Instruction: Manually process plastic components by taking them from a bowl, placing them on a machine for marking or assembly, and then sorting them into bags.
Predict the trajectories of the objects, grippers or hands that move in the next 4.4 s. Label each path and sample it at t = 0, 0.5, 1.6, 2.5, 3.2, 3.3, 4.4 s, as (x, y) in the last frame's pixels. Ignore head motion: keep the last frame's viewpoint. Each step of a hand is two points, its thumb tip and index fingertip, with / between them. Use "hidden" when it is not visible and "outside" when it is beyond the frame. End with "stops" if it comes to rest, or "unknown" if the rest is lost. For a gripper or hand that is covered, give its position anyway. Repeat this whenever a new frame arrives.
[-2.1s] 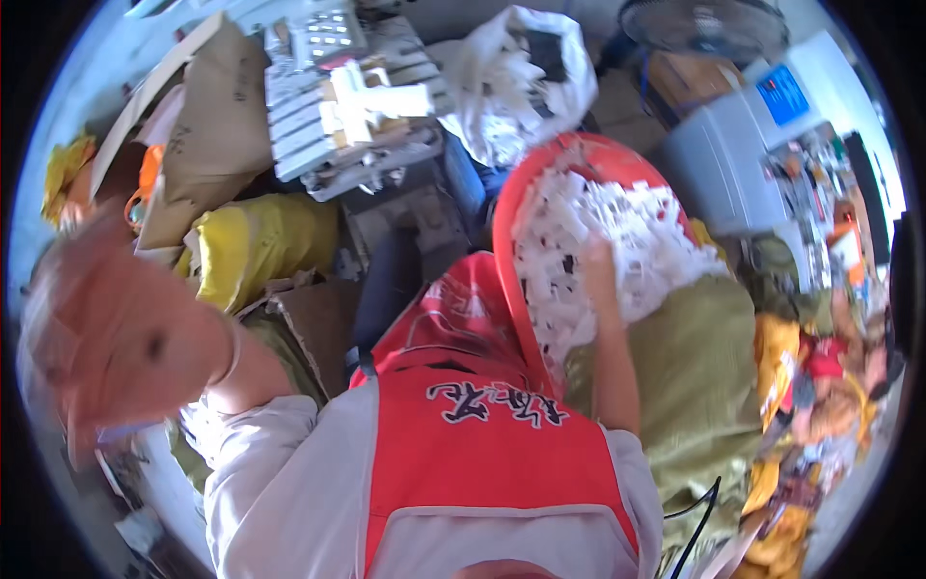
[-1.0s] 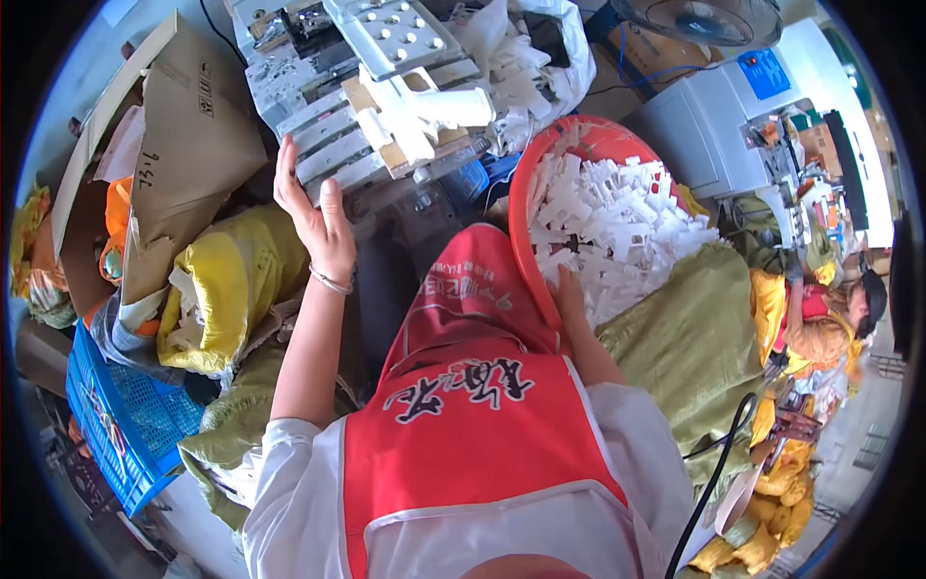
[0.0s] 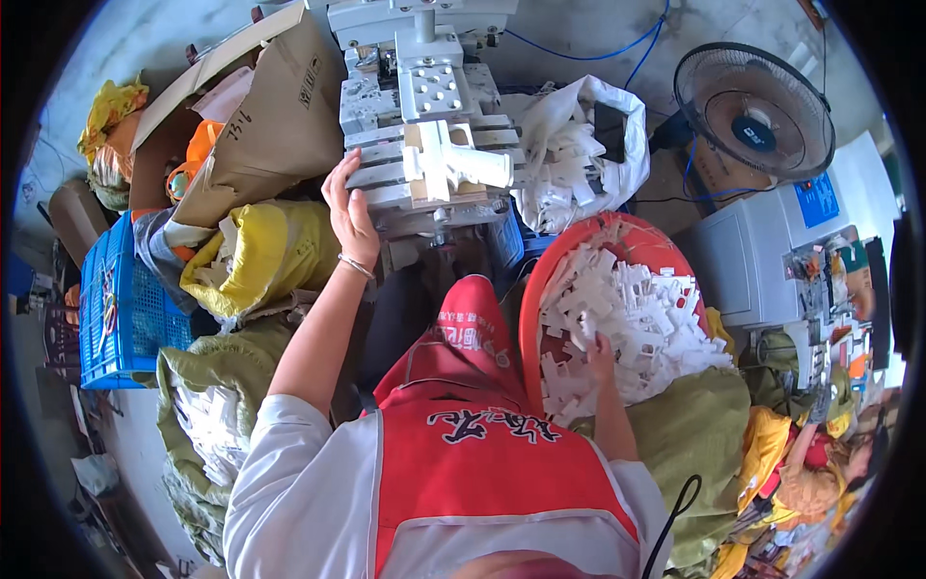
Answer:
white plastic toy pistol: (454, 161) (454, 161) (454, 161) (305, 267) (221, 404) (225, 396) hidden
white plastic toy pistol: (584, 331) (569, 330) (584, 286) (444, 161) (459, 163) stops
left hand: (360, 190)/(357, 160) (364, 191)/(364, 163) (396, 188)/(391, 164) (287, 301)/(269, 278) (218, 398)/(203, 397) (227, 390)/(212, 391) (265, 308)/(261, 301)
right hand: (587, 343)/(592, 337) (574, 342)/(578, 328) (590, 308)/(590, 290) (487, 183)/(470, 152) (614, 244)/(611, 225) (620, 251)/(616, 233) (593, 331)/(603, 320)

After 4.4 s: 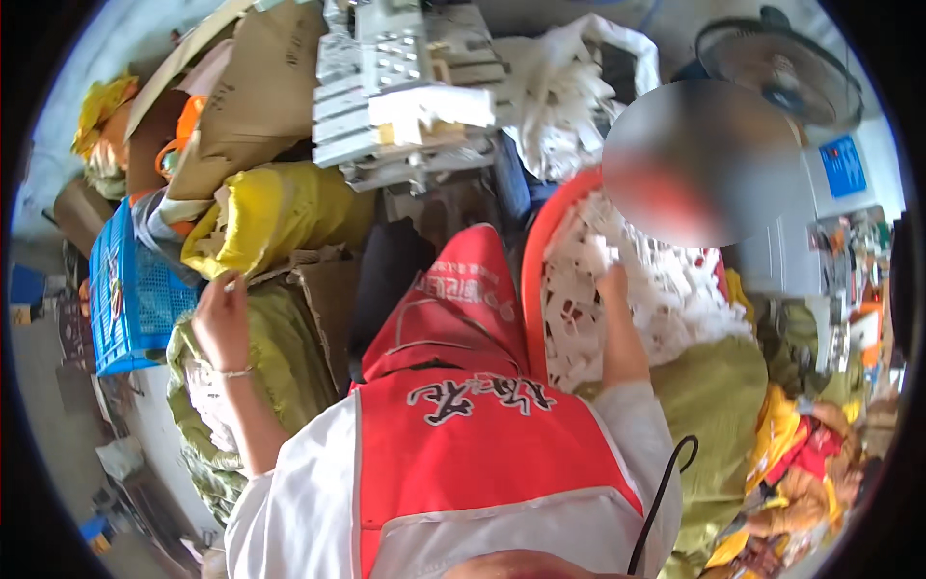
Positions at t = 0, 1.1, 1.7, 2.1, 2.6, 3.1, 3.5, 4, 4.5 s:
white plastic toy pistol: (422, 110) (270, 148) (154, 351) hidden hidden hidden hidden hidden hidden
white plastic toy pistol: (600, 256) (417, 88) (422, 100) (422, 100) (422, 100) (422, 100) (324, 121) (188, 258) hidden
white plastic toy pistol: hidden hidden hidden hidden (579, 300) (610, 214) (447, 83) (426, 106) (426, 106)
left hand: (234, 282)/(230, 275) (251, 197)/(233, 179) (143, 372)/(134, 369) (187, 274)/(177, 259) (304, 159)/(302, 144) (388, 114)/(370, 81) (298, 157)/(277, 135) (172, 304)/(161, 291) (155, 322)/(149, 313)
right hand: (597, 278)/(608, 266) (477, 114)/(459, 77) (611, 269)/(612, 268) (581, 296)/(581, 280) (584, 302)/(584, 298) (617, 248)/(625, 226) (507, 117)/(502, 79) (589, 198)/(590, 178) (613, 326)/(614, 310)

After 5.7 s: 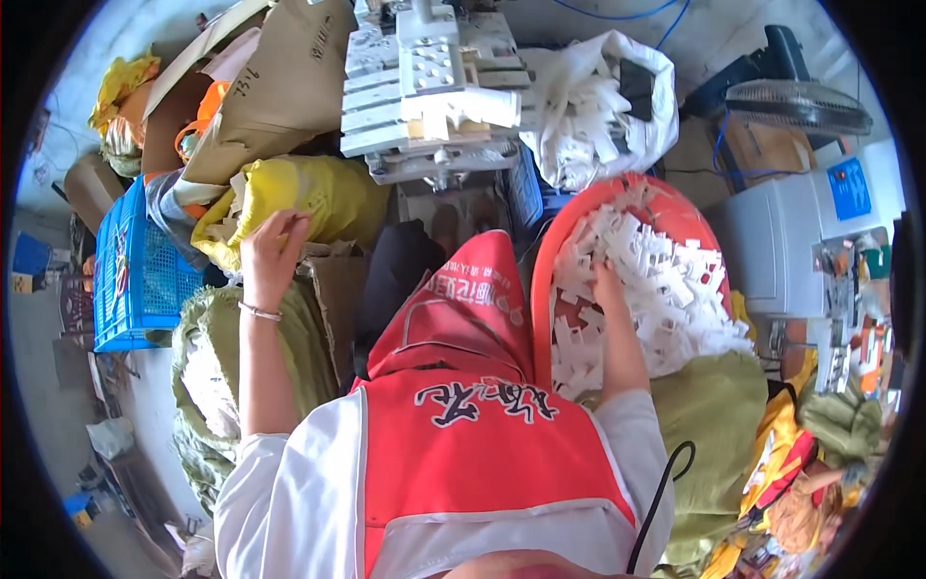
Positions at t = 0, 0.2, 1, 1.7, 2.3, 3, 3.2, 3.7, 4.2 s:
white plastic toy pistol: (454, 110) (454, 110) (402, 56) (191, 216) hidden hidden hidden hidden hidden
white plastic toy pistol: hidden (590, 275) (541, 91) (447, 103) (447, 103) (447, 103) (447, 103) (361, 97) (202, 214)
white plastic toy pistol: hidden hidden hidden hidden hidden (610, 276) (622, 260) (498, 84) (444, 108)
left hand: (301, 220)/(300, 213) (320, 188)/(319, 181) (368, 90)/(358, 66) (177, 261)/(171, 250) (152, 353)/(142, 352) (344, 137)/(342, 118) (401, 114)/(396, 88) (330, 134)/(313, 107) (182, 263)/(171, 250)
right hand: (593, 284)/(595, 265) (599, 295)/(601, 278) (592, 134)/(594, 107) (586, 245)/(587, 239) (560, 298)/(552, 283) (631, 290)/(615, 284) (641, 279)/(629, 267) (541, 131)/(544, 93) (573, 146)/(572, 129)

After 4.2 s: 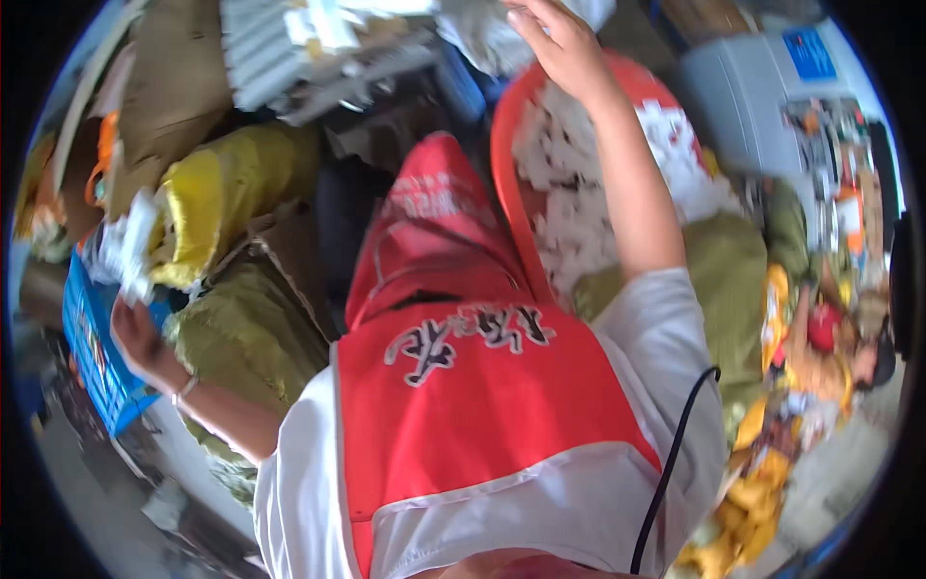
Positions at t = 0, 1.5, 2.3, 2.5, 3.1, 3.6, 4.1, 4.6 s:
white plastic toy pistol: (344, 17) (344, 17) (191, 141) (167, 192) (195, 406) hidden hidden hidden
white plastic toy pistol: hidden (559, 114) outside (337, 7) (348, 9) stops
green woven sack of white parts: (249, 345) (249, 345) (249, 345) (249, 345) (249, 345) (248, 371) (245, 346) (218, 367)
left hand: (136, 305)/(121, 298) (313, 41)/(286, 7) (183, 192)/(153, 184) (164, 252)/(138, 249) (181, 422)/(169, 431) (177, 353)/(176, 346) (153, 317)/(152, 315) (199, 208)/(194, 204)
right hand: (510, 25)/(504, 9) (583, 145)/(570, 125) (421, 7)/outside (410, 14)/outside (605, 88)/(593, 82) (612, 138)/(606, 131) (564, 205)/(564, 195) (568, 216)/(559, 196)

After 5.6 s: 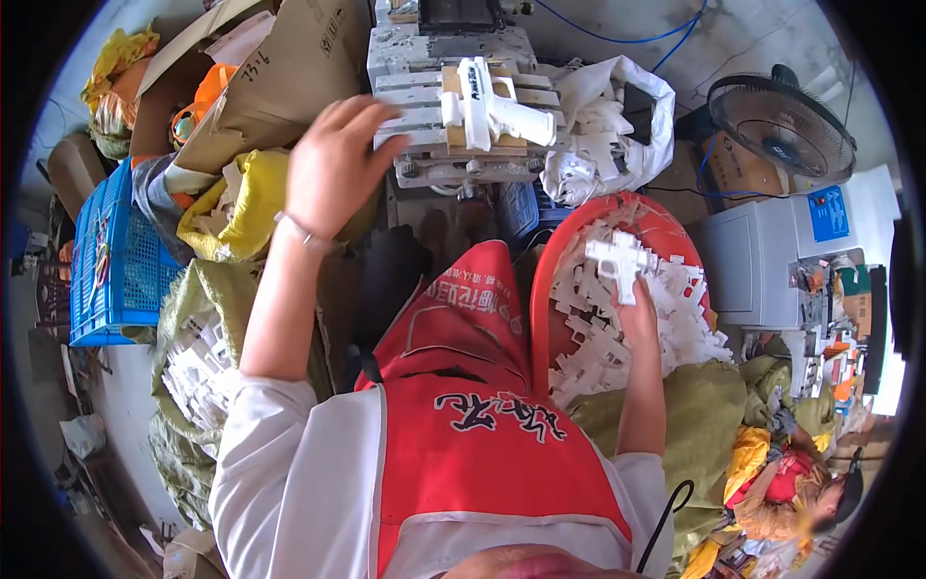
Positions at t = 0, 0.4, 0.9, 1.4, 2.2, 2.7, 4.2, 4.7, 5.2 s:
white plastic toy pistol: (492, 109) (491, 109) (377, 97) (219, 215) hidden hidden hidden hidden hidden
white plastic toy pistol: (622, 261) (626, 135) (500, 105) (493, 115) (493, 115) (493, 115) (346, 131) (211, 198) (181, 354)
white plastic toy pistol: hidden hidden hidden hidden hidden (535, 300) (486, 112) (494, 111) (494, 111)
left hand: (396, 137)/(388, 115) (450, 122)/(442, 96) (335, 135)/(323, 122) (198, 262)/(192, 242) (172, 340)/(167, 335) (525, 303)/(530, 266) (310, 169)/(299, 165) (186, 255)/(184, 262) (176, 372)/(165, 376)
right hand: (635, 280)/(626, 270) (632, 185)/(638, 156) (539, 138)/(538, 104) (600, 223)/(597, 217) (579, 298)/(585, 287) (558, 295)/(553, 277) (530, 145)/(519, 113) (595, 290)/(595, 284) (579, 300)/(596, 284)

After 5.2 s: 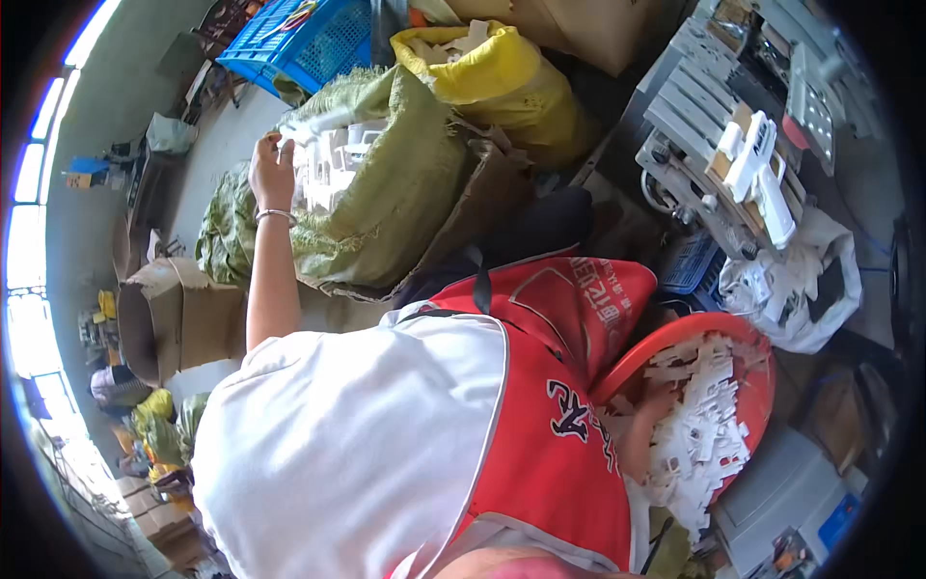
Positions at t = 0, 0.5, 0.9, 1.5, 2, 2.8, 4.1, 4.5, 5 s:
white plastic toy pistol: (758, 171) (758, 171) (758, 171) (690, 77) (417, 23) (319, 156) hidden hidden hidden
white plastic toy pistol: hidden hidden (682, 385) (780, 194) (763, 175) (763, 175) (763, 127) (573, 45) (428, 19)
white plastic toy pistol: hidden hidden hidden hidden hidden hidden (782, 316) (727, 163) (687, 104)
left hand: (292, 137)/(280, 133) (372, 147)/(375, 142) (656, 127)/(666, 111) (622, 68)/(635, 41) (367, 55)/(371, 38) (301, 147)/(291, 140) (711, 111)/(719, 82) (504, 58)/(510, 35) (374, 52)/(377, 38)
right hand: (653, 381)/(676, 382) (633, 389)/(649, 385) (673, 404)/(669, 397) (780, 255)/(803, 226) (746, 334)/(746, 328) (674, 350)/(691, 362) (766, 352)/(783, 341) (766, 230)/(780, 200) (643, 379)/(657, 373)

